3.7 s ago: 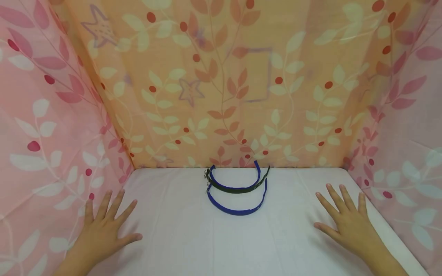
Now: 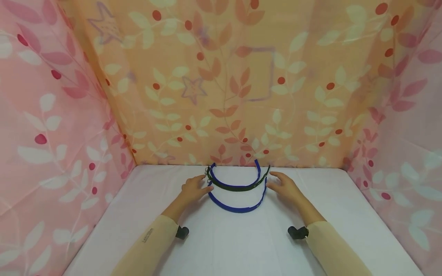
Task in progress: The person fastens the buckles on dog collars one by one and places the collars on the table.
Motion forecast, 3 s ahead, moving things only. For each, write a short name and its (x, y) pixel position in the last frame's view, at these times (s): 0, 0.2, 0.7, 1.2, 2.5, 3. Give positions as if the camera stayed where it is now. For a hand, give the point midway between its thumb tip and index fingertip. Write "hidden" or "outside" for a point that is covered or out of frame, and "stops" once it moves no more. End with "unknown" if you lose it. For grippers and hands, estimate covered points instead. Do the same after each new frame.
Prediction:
blue dog collar: (238, 210) (238, 210) (237, 210) (237, 211) (234, 220) (235, 220)
left hand: (207, 182) (208, 183) (210, 184) (209, 186) (204, 189) (200, 197)
right hand: (269, 178) (268, 179) (266, 181) (266, 182) (268, 183) (271, 187)

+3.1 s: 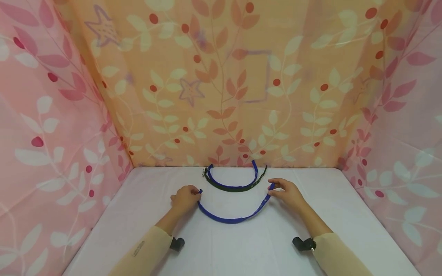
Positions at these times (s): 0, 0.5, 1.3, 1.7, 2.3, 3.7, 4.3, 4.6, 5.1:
blue dog collar: (233, 221) (234, 225) (233, 234) (233, 236) (238, 240) (242, 239) (245, 244) (240, 237) (238, 233)
left hand: (198, 196) (198, 192) (196, 203) (202, 198) (210, 202) (236, 228) (235, 225) (227, 215) (233, 220)
right hand: (269, 187) (268, 188) (267, 195) (261, 199) (259, 201) (238, 228) (243, 225) (249, 220) (243, 223)

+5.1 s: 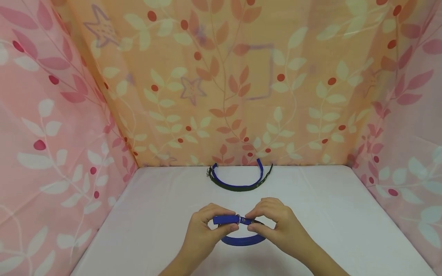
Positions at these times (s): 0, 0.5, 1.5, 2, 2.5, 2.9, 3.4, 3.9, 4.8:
blue dog collar: (242, 236) (241, 229) (243, 233) (244, 232) (245, 234) (247, 241) (250, 248) (239, 234) (233, 228)
left hand: (237, 222) (238, 222) (231, 216) (233, 216) (242, 227) (247, 233) (252, 241) (242, 225) (237, 221)
right hand: (247, 226) (246, 224) (243, 222) (248, 217) (245, 219) (245, 216) (247, 217) (253, 214) (254, 221)

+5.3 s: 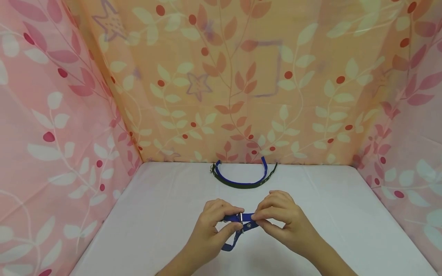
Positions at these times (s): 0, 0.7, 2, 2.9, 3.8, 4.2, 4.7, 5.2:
blue dog collar: (237, 229) (237, 230) (236, 234) (244, 229) (247, 227) (244, 226) (243, 225) (240, 226)
left hand: (242, 220) (243, 222) (238, 217) (223, 202) (242, 215) (241, 215) (241, 216) (238, 213)
right hand: (255, 222) (253, 224) (248, 222) (251, 222) (256, 213) (252, 217) stops

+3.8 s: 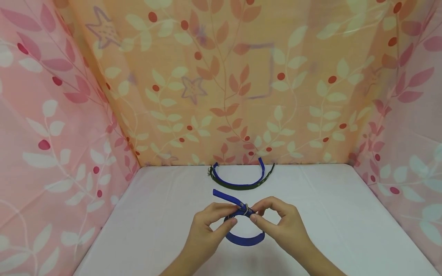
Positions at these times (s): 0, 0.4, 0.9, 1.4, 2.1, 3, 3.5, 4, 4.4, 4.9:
blue dog collar: (242, 228) (239, 227) (238, 226) (235, 227) (236, 225) (242, 226) (241, 226) (236, 225) stops
left hand: (238, 216) (237, 216) (236, 217) (234, 214) (238, 214) (241, 220) (239, 220) (240, 222) (240, 224) (238, 221)
right hand: (251, 214) (248, 217) (246, 218) (246, 218) (246, 217) (250, 218) (249, 219) (246, 222) (249, 224) (251, 225)

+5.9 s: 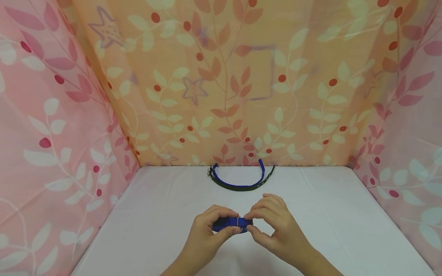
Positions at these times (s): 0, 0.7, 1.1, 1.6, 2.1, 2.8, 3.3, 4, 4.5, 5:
blue dog collar: (233, 225) (233, 225) (234, 223) (237, 218) (242, 210) (244, 216) (243, 210) (230, 209) (211, 225) (197, 222)
left hand: (239, 224) (232, 222) (225, 218) (225, 216) (228, 204) (227, 210) (223, 209) (213, 208) (196, 224) (182, 222)
right hand: (246, 224) (246, 232) (251, 231) (254, 228) (258, 225) (257, 211) (256, 209) (245, 211) (225, 224) (209, 221)

